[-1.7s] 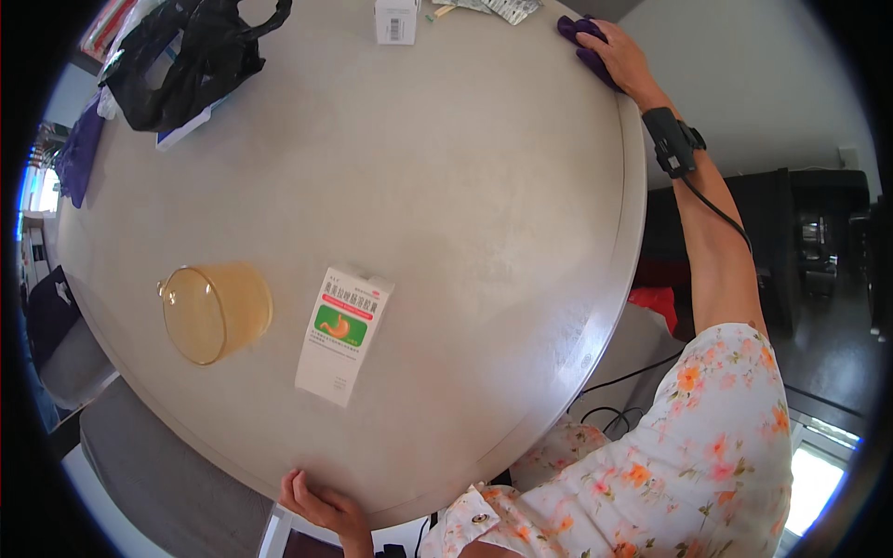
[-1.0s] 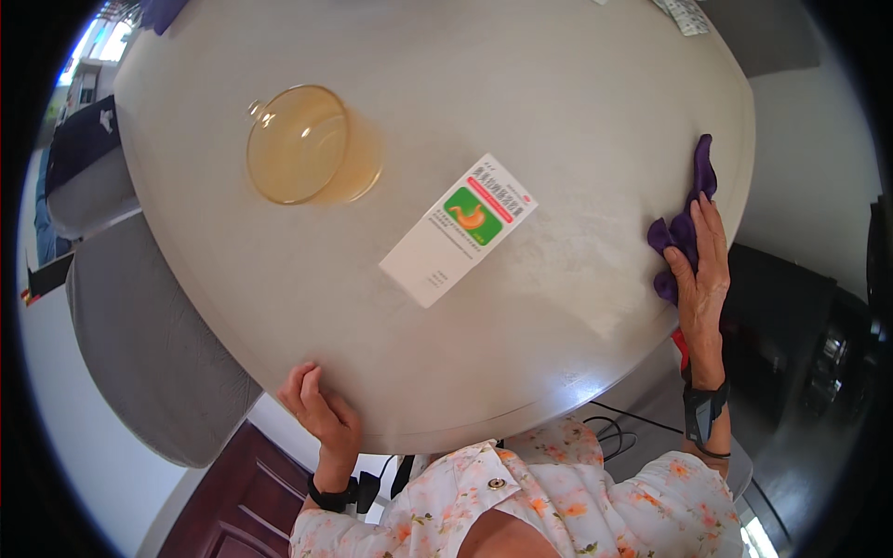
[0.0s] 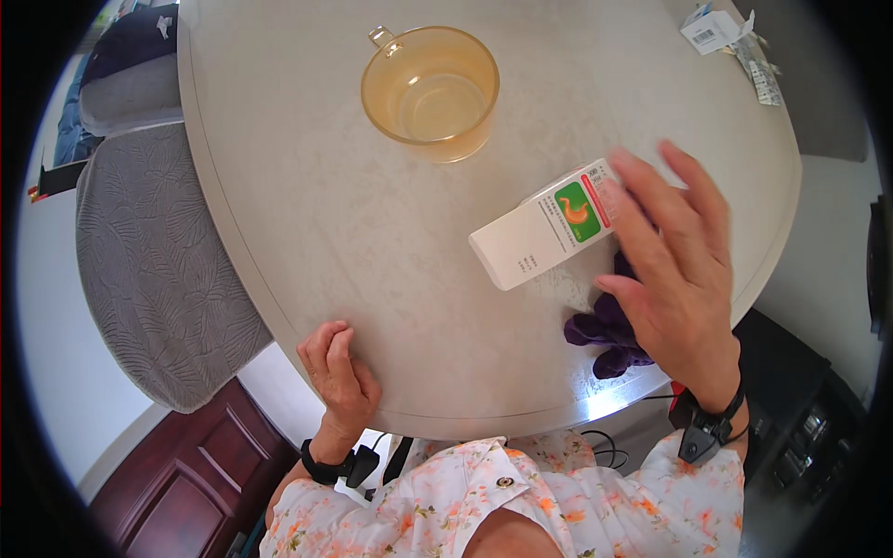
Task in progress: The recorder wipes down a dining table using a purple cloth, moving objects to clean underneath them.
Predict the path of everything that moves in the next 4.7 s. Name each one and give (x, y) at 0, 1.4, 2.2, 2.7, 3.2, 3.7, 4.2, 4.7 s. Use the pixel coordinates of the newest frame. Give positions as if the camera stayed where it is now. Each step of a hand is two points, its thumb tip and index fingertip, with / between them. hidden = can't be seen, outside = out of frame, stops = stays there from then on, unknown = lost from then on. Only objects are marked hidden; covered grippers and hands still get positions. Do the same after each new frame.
white medicine box with green stomach picture: (553, 225) (798, 164) (797, 142) stops
amber glass mug: (431, 92) (431, 92) (431, 92) (431, 92) (431, 92) (445, 82) (618, 18) outside
left hand: (346, 360)/(347, 330) (338, 361)/(346, 332) (352, 363)/(350, 332) (367, 354)/(362, 329) (369, 354)/(365, 332) (362, 362)/(362, 333) (346, 362)/(352, 333) (341, 363)/(347, 334)
right hand: (612, 267)/(622, 177) (790, 172)/(807, 165) (789, 144)/(795, 138) (788, 171)/(816, 166) (511, 190)/outside (465, 144)/outside (596, 57)/outside outside

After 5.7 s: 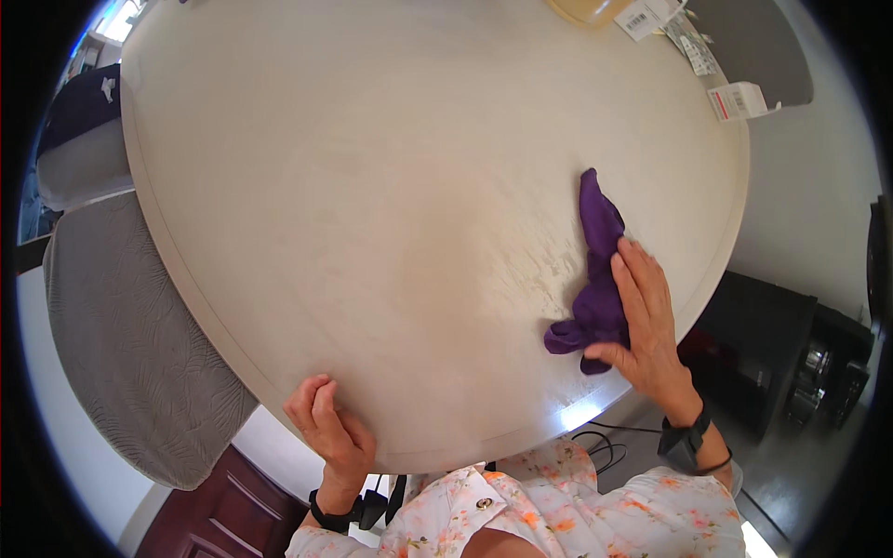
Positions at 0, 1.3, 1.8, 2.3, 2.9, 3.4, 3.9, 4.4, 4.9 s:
purple cleaning cloth: (597, 290) (567, 212) (592, 308) (668, 242) (662, 202) (575, 256) (549, 352) (691, 163) (679, 211)
left hand: (329, 411)/(331, 383) (319, 405)/(325, 376) (348, 399)/(347, 368) (367, 393)/(372, 368) (356, 381)/(357, 352) (312, 348)/(307, 322) (315, 355)/(312, 327) (306, 350)/(303, 325) (305, 351)/(300, 324)
right hand: (578, 354)/(610, 258) (562, 243)/(578, 179) (581, 341)/(603, 281) (662, 264)/(685, 224) (675, 194)/(684, 151) (571, 273)/(591, 207) (531, 375)/(559, 337) (692, 157)/(712, 150) (679, 214)/(694, 199)

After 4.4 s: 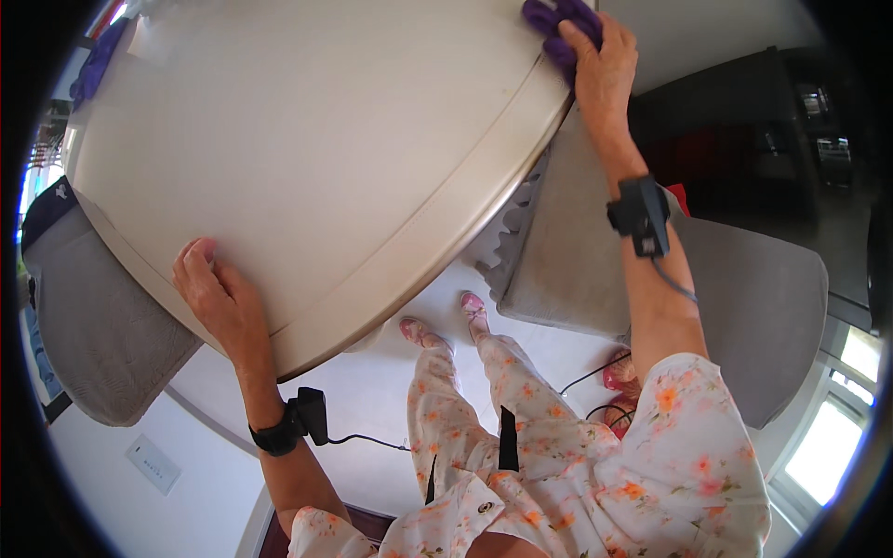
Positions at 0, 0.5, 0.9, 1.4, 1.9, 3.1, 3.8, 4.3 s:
purple cleaning cloth: (564, 33) (559, 77) (565, 34) outside outside outside (563, 70) (569, 38)
right hand: (555, 24)/(587, 15) (552, 76)/(582, 65) (554, 27)/(575, 19) outside outside outside (550, 58)/(572, 44) (560, 21)/(577, 12)

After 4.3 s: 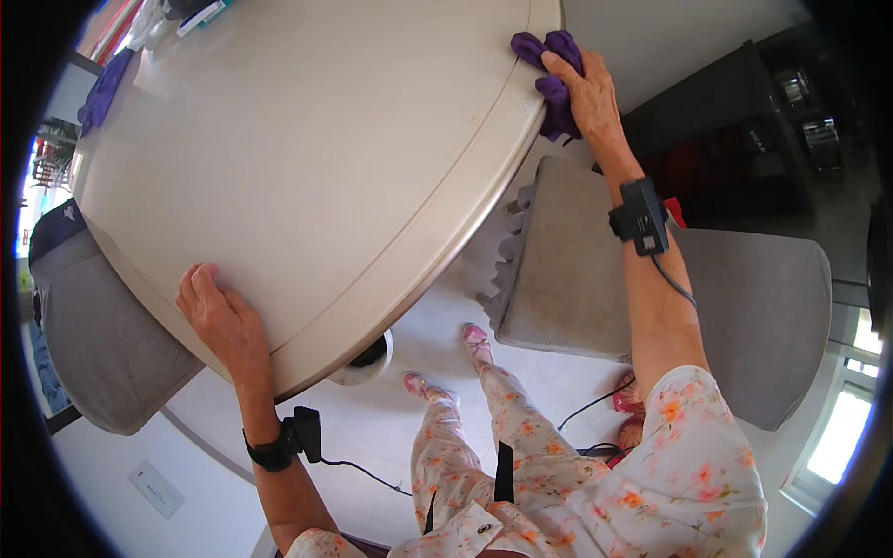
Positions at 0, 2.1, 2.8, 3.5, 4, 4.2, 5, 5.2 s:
purple cleaning cloth: (553, 73) (493, 217) (455, 144) (482, 201) (492, 173) (491, 188) (471, 245) (438, 285)
right hand: (544, 56)/(559, 46) (494, 224)/(512, 173) (463, 157)/(456, 134) (498, 171)/(501, 148) (483, 167)/(506, 131) (480, 192)/(511, 151) (476, 267)/(477, 215) (453, 318)/(438, 261)

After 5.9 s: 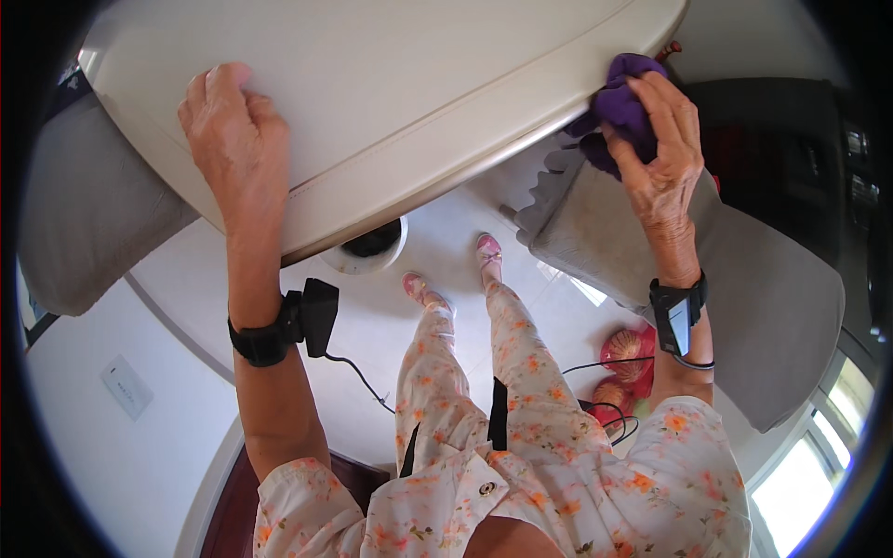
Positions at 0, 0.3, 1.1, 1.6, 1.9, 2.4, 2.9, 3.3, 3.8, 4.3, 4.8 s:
purple cleaning cloth: (619, 112) (563, 141) (510, 160) (420, 202) (364, 224) (284, 274) (583, 141) (509, 105) (386, 185) (333, 214) (272, 246)
left hand: (245, 104)/(249, 75) (246, 104)/(246, 81) (190, 166)/(189, 141) (214, 254)/(207, 238) (212, 268)/(208, 253) (214, 279)/(212, 261) (227, 293)/(225, 278) (237, 284)/(236, 269) (250, 286)/(249, 272) (265, 292)/(265, 278) (260, 304)/(256, 289)
right hand: (611, 136)/(625, 88) (563, 174)/(574, 116) (522, 194)/(515, 135) (432, 232)/(410, 177) (376, 260)/(348, 207) (309, 310)/(274, 261) (618, 124)/(594, 103) (529, 79)/(515, 70) (403, 162)/(383, 166) (335, 186)/(324, 196) (264, 228)/(266, 228)

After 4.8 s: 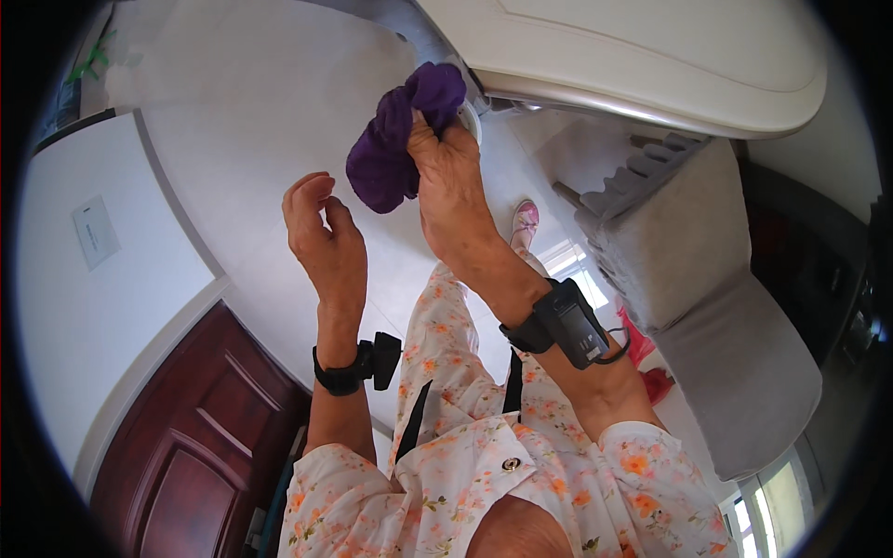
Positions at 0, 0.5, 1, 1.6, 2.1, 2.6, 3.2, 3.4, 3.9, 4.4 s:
purple cleaning cloth: (399, 134) (387, 147) (319, 52) outside outside outside (438, 84) (460, 92) (465, 111) (366, 166)
left hand: (325, 200)/(330, 178) (400, 190)/(347, 132) (318, 123)/(223, 77) (376, 0)/outside outside (374, 22)/outside (431, 86)/(411, 50) (444, 90)/(429, 54) (445, 104)/(439, 75) (359, 157)/(359, 114)
right hand: (405, 105)/(397, 106) (434, 154)/(391, 132) (556, 233)/(505, 168) (713, 13)/(701, 22) (709, 17)/(703, 32) (698, 15)/(698, 36) (695, 19)/(697, 43) (702, 19)/(703, 44) (704, 23)/(708, 45) (683, 20)/(701, 37)

